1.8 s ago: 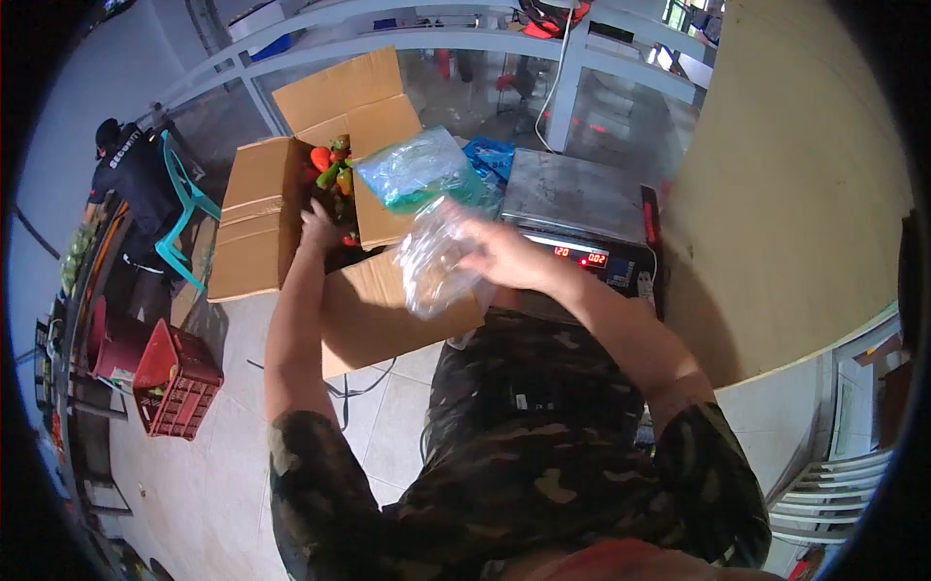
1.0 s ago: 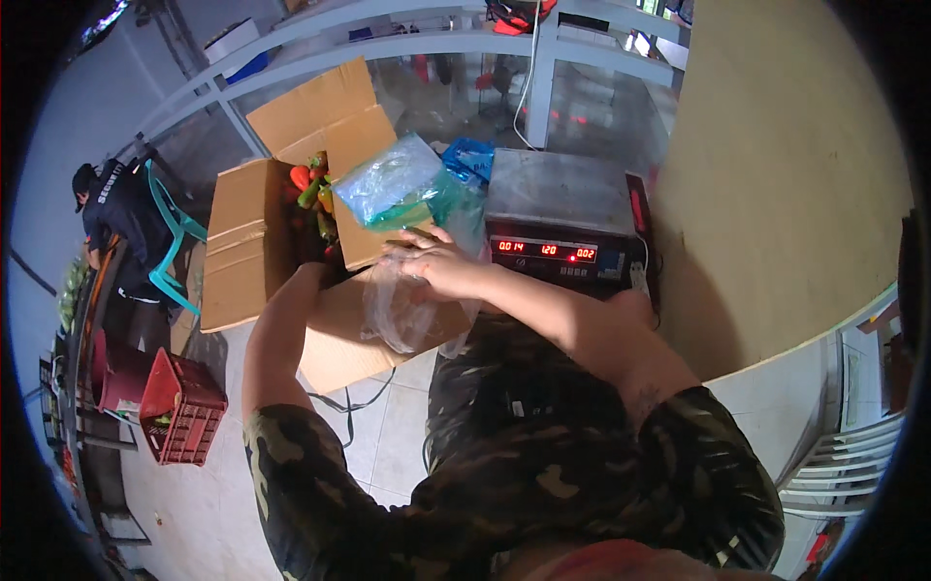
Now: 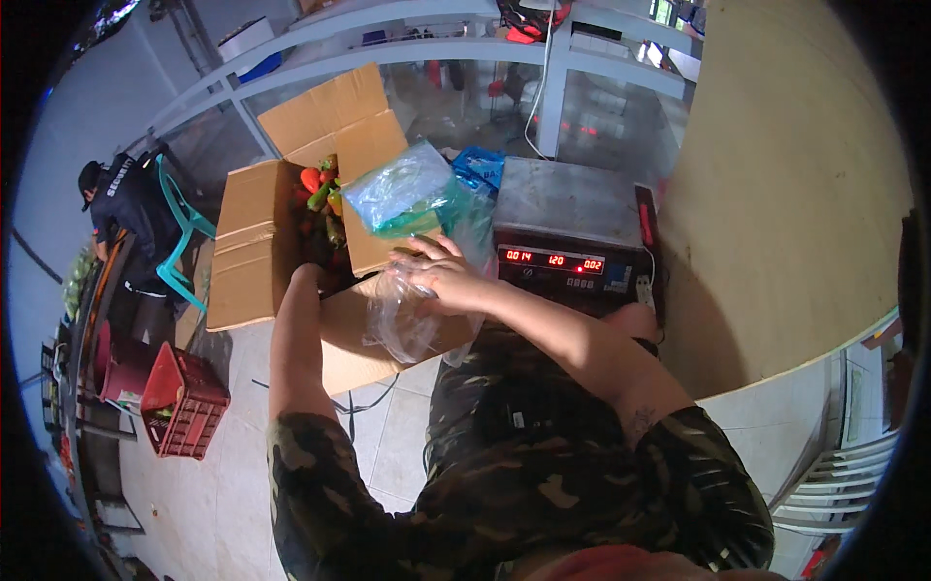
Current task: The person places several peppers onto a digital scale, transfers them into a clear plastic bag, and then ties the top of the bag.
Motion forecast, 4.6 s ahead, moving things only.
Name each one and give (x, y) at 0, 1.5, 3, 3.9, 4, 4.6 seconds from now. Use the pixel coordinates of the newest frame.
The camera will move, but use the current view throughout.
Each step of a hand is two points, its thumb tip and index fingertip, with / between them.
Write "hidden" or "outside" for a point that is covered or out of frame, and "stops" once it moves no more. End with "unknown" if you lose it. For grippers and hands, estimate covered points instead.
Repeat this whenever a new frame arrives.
left hand: (333, 233)/(326, 225) (559, 211)/(558, 189) (305, 161)/(289, 145) (341, 261)/(331, 250) stops

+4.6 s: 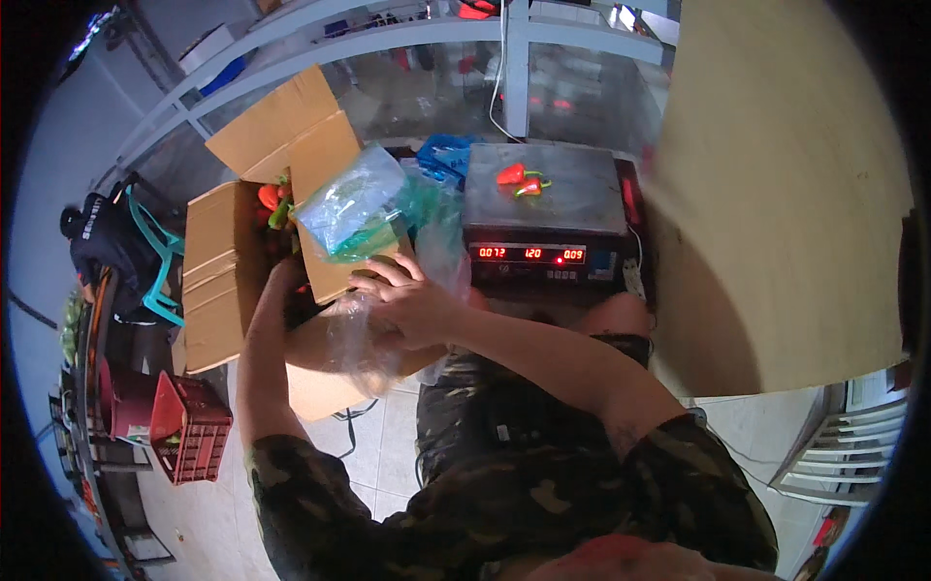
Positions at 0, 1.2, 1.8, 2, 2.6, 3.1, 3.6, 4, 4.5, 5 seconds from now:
clear plastic bag: (362, 340) (351, 337) (360, 345) (355, 348) (358, 351) (359, 341) (385, 358) (348, 332) (362, 332) (377, 331)
long olive-green pepper: hidden hidden hidden hidden hidden (327, 143) (488, 191) (494, 192) stops
left hand: (308, 275)/(302, 267) (574, 215)/(572, 197) (290, 162)/(295, 163) (272, 240)/(269, 249) (301, 250)/(293, 253) (283, 147)/(286, 143) (469, 176)/(468, 175) (468, 185)/(473, 175) (478, 165)/(478, 161) (464, 213)/(443, 201)
right hand: (381, 345)/(349, 305) (370, 332)/(348, 299) (381, 344)/(365, 310) (376, 344)/(365, 313) (379, 350)/(367, 314) (379, 344)/(360, 305) (385, 346)/(370, 312) (374, 303)/(354, 276) (375, 329)/(359, 292) (392, 324)/(390, 299)

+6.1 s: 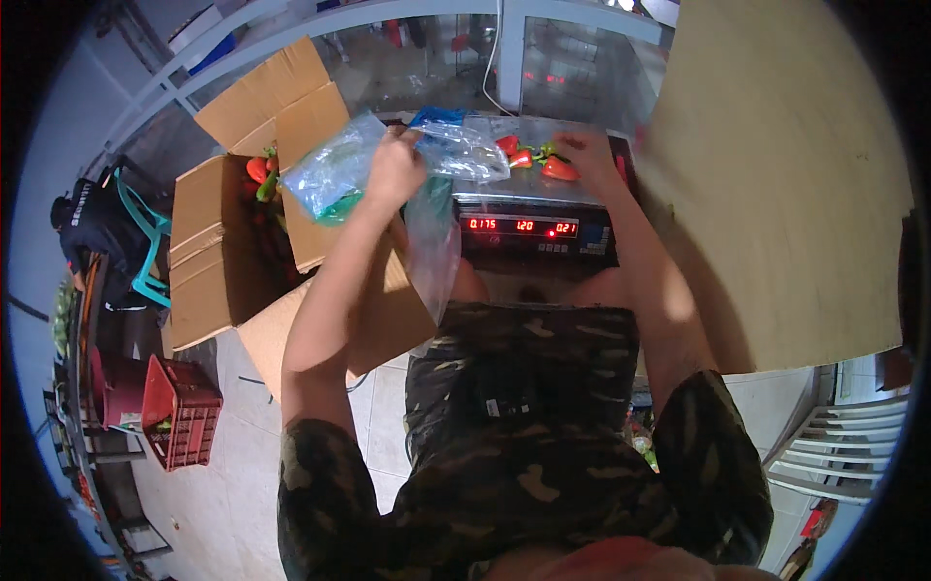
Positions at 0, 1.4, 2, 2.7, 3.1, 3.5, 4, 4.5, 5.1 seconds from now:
clear plastic bag: (458, 151) (448, 194) (422, 166) (433, 169) (429, 185) (426, 160) (424, 167) (436, 176) (463, 176)
red pepper: (508, 145) (508, 145) (508, 145) (508, 145) (500, 147) (494, 149) (501, 144) (443, 171) (455, 196)
small red pepper: (519, 160) (519, 160) hidden hidden hidden hidden hidden (467, 182) hidden
orange-red pepper: (560, 170) hidden hidden (437, 199) (441, 197) (431, 166) (442, 206) (443, 202) (464, 219)
long olive-green pepper: (484, 157) (484, 157) (476, 153) (461, 106) (435, 228) hidden hidden hidden (455, 236)
left hand: (413, 153)/(419, 133) (426, 177)/(438, 159) (411, 147)/(409, 121) (423, 156)/(425, 119) (401, 158)/(404, 119) (403, 145)/(401, 114) (396, 123)/(405, 116) (426, 125)/(426, 115) (434, 97)/(435, 90)
right hand: (556, 145)/(552, 133) (461, 214)/(464, 195) (473, 164)/(475, 153) (460, 111)/(471, 87) (444, 131)/(443, 133) (509, 162)/(492, 144) (505, 161)/(495, 140) (460, 161)/(448, 161) (484, 120)/(480, 107)

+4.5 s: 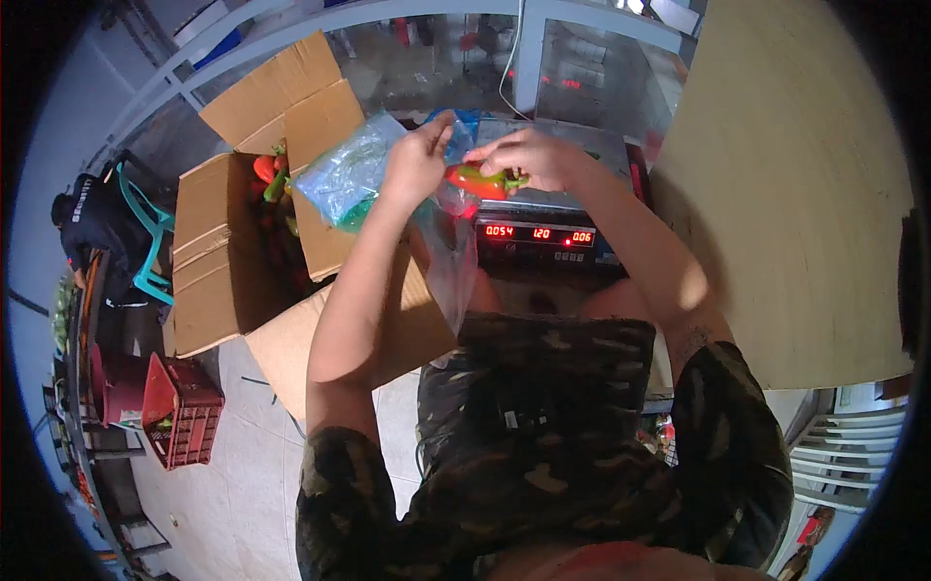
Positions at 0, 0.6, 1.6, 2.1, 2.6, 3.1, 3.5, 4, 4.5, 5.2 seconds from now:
clear plastic bag: (458, 182) (488, 183) (495, 171) (506, 181) (533, 219) (567, 265) (571, 252) (501, 169) (526, 202) (549, 188)
red pepper: (468, 177) (482, 204) (469, 195) (481, 205) (521, 228) (535, 273) hidden hidden hidden hidden
green pepper: (592, 155) (592, 155) (573, 117) (503, 184) (562, 233) (606, 310) (547, 262) (494, 222) hidden hidden
orange-red pepper: (463, 208) (486, 228) (495, 216) (513, 216) (549, 265) (587, 313) hidden hidden hidden hidden
long olive-green pepper: hidden (477, 245) (471, 241) (497, 250) (505, 276) (545, 355) (541, 289) (535, 224) (477, 250) (534, 271)
left hand: (450, 128)/(449, 116) (462, 99)/(462, 91) (476, 79)/(474, 78) (500, 73)/(500, 72) (528, 70)/(525, 51) (537, 219)/(523, 97) (606, 180)/(602, 186) (458, 109)/(468, 144) (477, 118)/(475, 147) (493, 137)/(484, 141)
right hand: (485, 167)/(472, 166) (513, 127)/(507, 112) (572, 106)/(575, 98) (532, 144)/(536, 125) (540, 151)/(544, 133) (619, 52)/(576, 52) (617, 34)/(592, 27) (608, 93)/(619, 51) (535, 283)/(569, 178) (521, 317)/(563, 191)

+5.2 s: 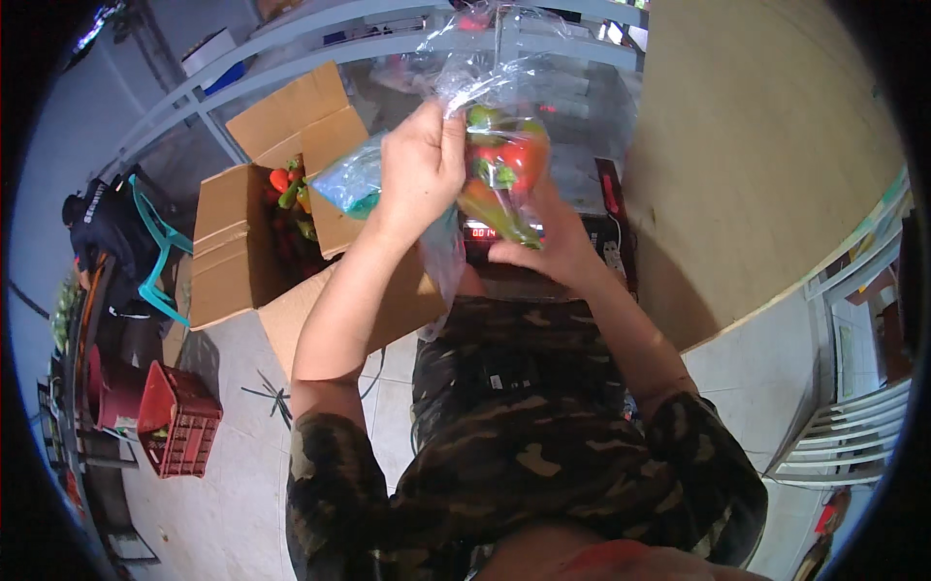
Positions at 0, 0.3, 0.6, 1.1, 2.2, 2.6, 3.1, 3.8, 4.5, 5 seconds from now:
clear plastic bag: (502, 153) (532, 188) (538, 269) (477, 307) (671, 298) (534, 266) (611, 120) (490, 245) (581, 126) (516, 223)
long olive-green pepper: (498, 215) (495, 245) (492, 276) (461, 311) (522, 304) (546, 301) (516, 283) (485, 264) hidden hidden
left hand: (461, 116)/(457, 123) (477, 162)/(480, 146) (508, 211)/(513, 193) (499, 241)/(512, 222) (627, 269)/(636, 258) (538, 192)/(536, 195) (595, 159)/(600, 156) (506, 178)/(486, 190) (569, 162)/(566, 151) (500, 185)/(496, 190)
right hand: (492, 258)/(516, 159) (517, 218)/(511, 165) (554, 174)/(483, 211) (504, 273)/(451, 241) (641, 247)/(617, 259) (572, 196)/(563, 191) (601, 195)/(572, 198) (528, 194)/(540, 195) (572, 187)/(553, 208) (528, 189)/(523, 179)

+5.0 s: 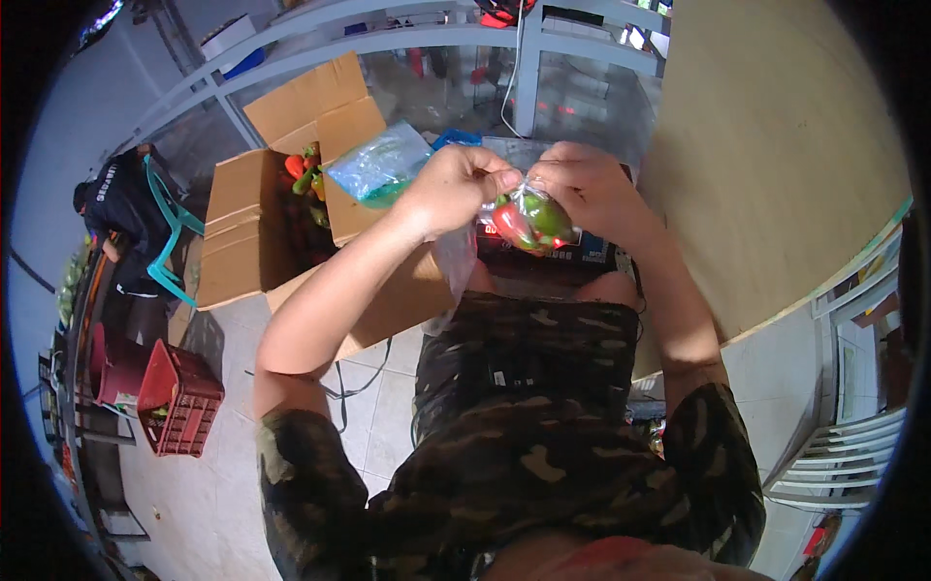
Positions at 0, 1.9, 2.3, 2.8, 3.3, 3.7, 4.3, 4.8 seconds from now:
clear plastic bag: (531, 219) (548, 239) (545, 250) (547, 251) (554, 251) (559, 249) (557, 254) (565, 248)
left hand: (517, 181)/(513, 185) (542, 193)/(548, 196) (541, 195)/(543, 207) (540, 195)/(539, 206) (544, 203)/(547, 194) (556, 200)/(548, 195) stops
right hand: (545, 186)/(540, 176) (552, 198)/(555, 188) (546, 208)/(556, 205) (543, 210)/(553, 204) (555, 202)/(568, 190) (561, 198)/(573, 189) (572, 202)/(575, 188) (569, 200)/(572, 191)

